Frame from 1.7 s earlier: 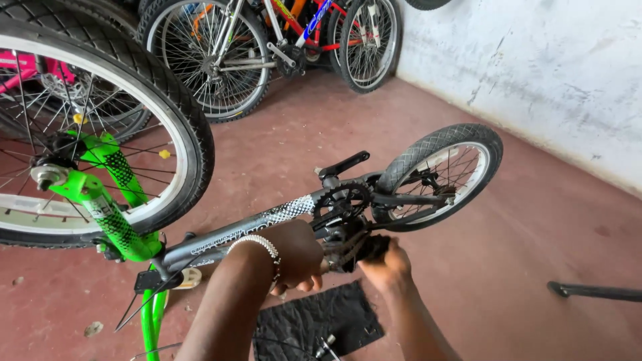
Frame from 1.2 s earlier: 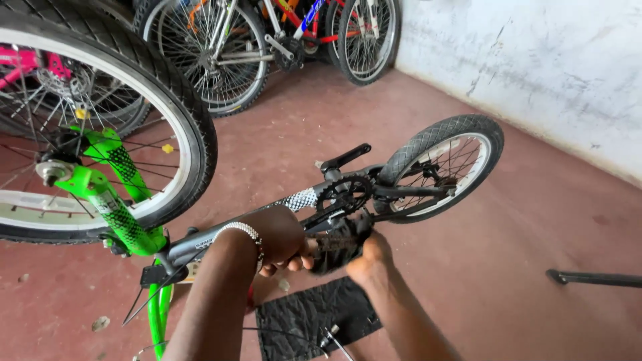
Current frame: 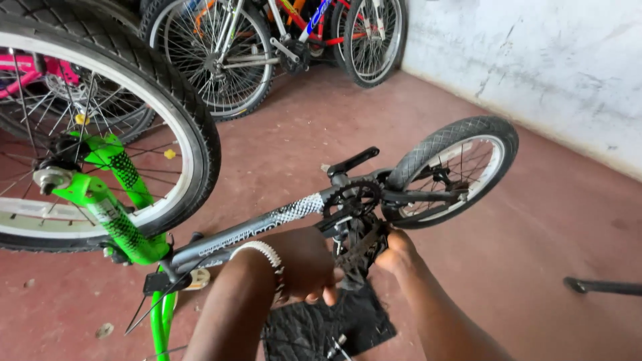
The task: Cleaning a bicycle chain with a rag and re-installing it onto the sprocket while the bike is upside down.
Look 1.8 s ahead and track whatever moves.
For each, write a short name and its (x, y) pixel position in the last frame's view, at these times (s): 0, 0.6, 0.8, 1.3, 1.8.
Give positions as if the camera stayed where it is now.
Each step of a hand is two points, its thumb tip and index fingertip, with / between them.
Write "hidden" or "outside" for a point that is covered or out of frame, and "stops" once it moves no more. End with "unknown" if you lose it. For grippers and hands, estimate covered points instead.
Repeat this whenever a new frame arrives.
black cleaning rag: (361, 251) (335, 285) (277, 315) (293, 324) (398, 313)
bicycle chain: (356, 251) (336, 266) (336, 242) (330, 242) (348, 232)
left hand: (322, 284)/(312, 296) (319, 270)/(306, 297) (330, 249)/(286, 293) (332, 264)/(327, 274) (317, 255)/(314, 264)
right hand: (386, 213)/(374, 213) (366, 253)/(358, 251) (326, 261)/(310, 276) (312, 293)/(311, 305) (401, 267)/(400, 274)

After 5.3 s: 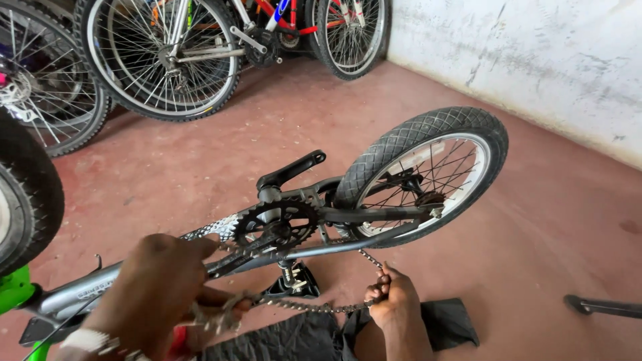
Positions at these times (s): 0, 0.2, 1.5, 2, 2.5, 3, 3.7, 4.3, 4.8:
bicycle chain: (316, 306) (307, 276) (370, 248) (367, 214) (360, 206) (360, 203) (355, 205) (356, 211) (361, 201)
left hand: (215, 270)/(235, 270) (193, 256)/(203, 263) (301, 268)/(312, 262) (267, 213)/(272, 207) (257, 206)/(266, 200) (257, 208)/(263, 199) (258, 207)/(264, 198) (257, 206)/(264, 199) (262, 206)/(271, 202)
right hand: (388, 262)/(387, 271) (399, 257)/(402, 257) (474, 218)/(463, 207) (467, 210)/(464, 200) (461, 209)/(462, 198) (462, 206)/(458, 198) (453, 221)/(454, 217) (461, 211)/(454, 203) (472, 190)/(467, 187)

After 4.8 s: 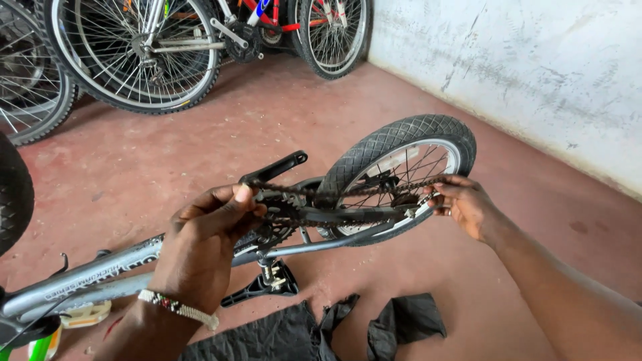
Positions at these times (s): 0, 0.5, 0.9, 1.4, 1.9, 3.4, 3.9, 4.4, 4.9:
bicycle chain: (336, 194) (339, 208) (342, 227) (345, 196) (342, 204) (338, 210) (342, 209) (330, 212) (273, 199)
left hand: (239, 194)/(249, 191) (258, 194)/(230, 208) (278, 209)/(246, 237) (259, 201)/(255, 203) (250, 199)/(247, 206) (256, 207)/(246, 214) (257, 228)/(246, 223) (249, 211)/(243, 211) (236, 196)/(234, 199)
right hand: (439, 186)/(434, 183) (424, 206)/(421, 199) (428, 206)/(421, 196) (431, 191)/(425, 190) (430, 199)/(426, 191) (422, 213)/(419, 208) (432, 187)/(414, 194) (412, 203)/(436, 216) (281, 203)/(277, 200)

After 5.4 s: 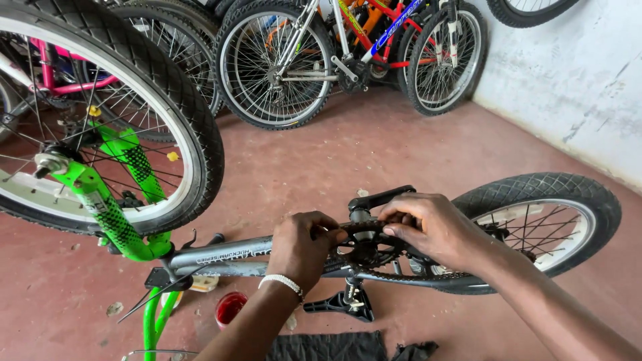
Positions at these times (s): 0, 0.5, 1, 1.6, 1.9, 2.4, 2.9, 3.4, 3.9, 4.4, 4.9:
bicycle chain: (371, 226) (368, 225) (369, 222) (382, 211) (373, 223) (355, 224) (352, 226) (353, 224) (429, 239) (426, 239) (424, 248)
black crankset with chainring: (366, 244) (366, 244) (366, 244) (373, 243) (361, 245) (361, 245) (361, 245) (355, 243) (349, 245) (354, 245) (372, 256)
bicycle rear wheel with white rim: (522, 233) (522, 233) (522, 233) (522, 233) (522, 233) (522, 233) (522, 233) (522, 233) (520, 235) (502, 234) (519, 239)
left hand: (341, 235)/(341, 233) (332, 258)/(323, 253) (329, 244)/(340, 270) (367, 238)/(374, 232) (347, 243)/(346, 235) (334, 234)/(330, 225) (325, 247)/(321, 238) (326, 264)/(322, 256) (300, 240)/(310, 241) (359, 206)/(340, 243) (324, 230)/(308, 230)
right hand: (389, 228)/(382, 222) (386, 226)/(378, 221) (386, 220)/(379, 213) (408, 207)/(400, 199) (391, 224)/(389, 216) (375, 225)/(369, 221) (370, 227)/(363, 222) (362, 236)/(377, 228) (324, 246)/(332, 233) (356, 270)/(348, 263) (459, 211)/(445, 204)

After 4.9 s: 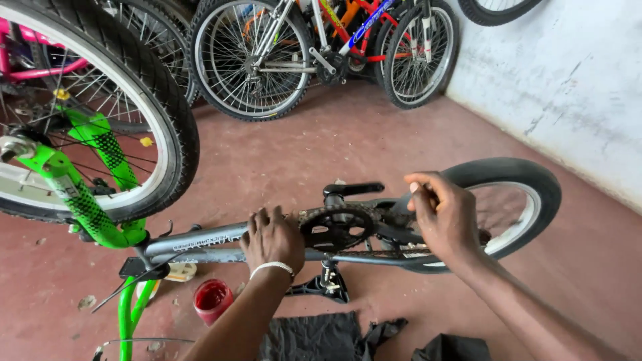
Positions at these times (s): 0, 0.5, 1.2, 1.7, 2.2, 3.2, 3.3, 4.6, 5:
bicycle chain: (386, 223) (402, 211) (388, 205) (404, 209) (404, 207) (401, 211) (405, 208) (416, 205) (396, 205)
black crankset with chainring: (337, 230) (337, 221) (325, 216) (339, 221) (338, 220) (338, 223) (339, 221) (350, 218) (335, 216)
bicycle rear wheel with white rim: (473, 216) (474, 207) (453, 203) (466, 206) (468, 203) (472, 206) (474, 204) (485, 201) (463, 201)
left hand: (295, 210)/(280, 211) (289, 216)/(278, 207) (265, 208)/(257, 214) (271, 210)/(262, 217) (268, 209)/(260, 215) (265, 215)/(256, 217) (262, 219)/(260, 214) (273, 211)/(265, 214) (263, 211)/(258, 218)
right hand: (418, 188)/(405, 181) (392, 248)/(401, 255) (351, 235)/(368, 216) (312, 242)/(313, 258) (303, 239)/(308, 250) (292, 235)/(294, 242) (293, 238)/(300, 241) (299, 238)/(297, 246) (346, 248)/(364, 252)

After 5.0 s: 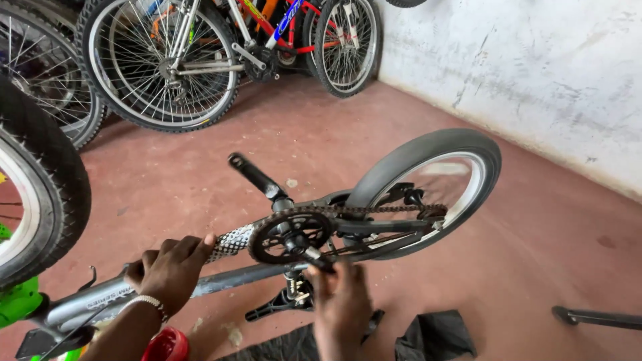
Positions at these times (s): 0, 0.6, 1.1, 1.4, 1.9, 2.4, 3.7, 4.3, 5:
bicycle chain: (356, 210) (358, 210) (355, 215) (366, 215) (341, 214) (338, 219) (348, 213) stops
black crankset with chainring: (292, 237) (293, 238) (290, 234) (285, 241) (284, 240) (272, 243) (287, 239) (291, 237) (292, 233)
bicycle rear wheel with white rim: (421, 195) (418, 197) (409, 202) (407, 201) (404, 201) (391, 205) (411, 199) stops
left hand: (210, 245)/(208, 252) (215, 237)/(210, 249) (216, 236)/(214, 255) (213, 235)/(209, 260) (204, 238)/(206, 257) (203, 237)/(206, 258) (210, 236)/(212, 256) (215, 235)/(215, 252) (215, 233)/(214, 255)
right hand: (311, 268)/(332, 267) (242, 287)/(249, 300) (242, 238)/(250, 257) (330, 215)/(342, 233) (243, 294)/(242, 290) (297, 258)/(307, 237) (275, 262)/(287, 271) (278, 259)/(285, 267) (307, 233)/(265, 255)

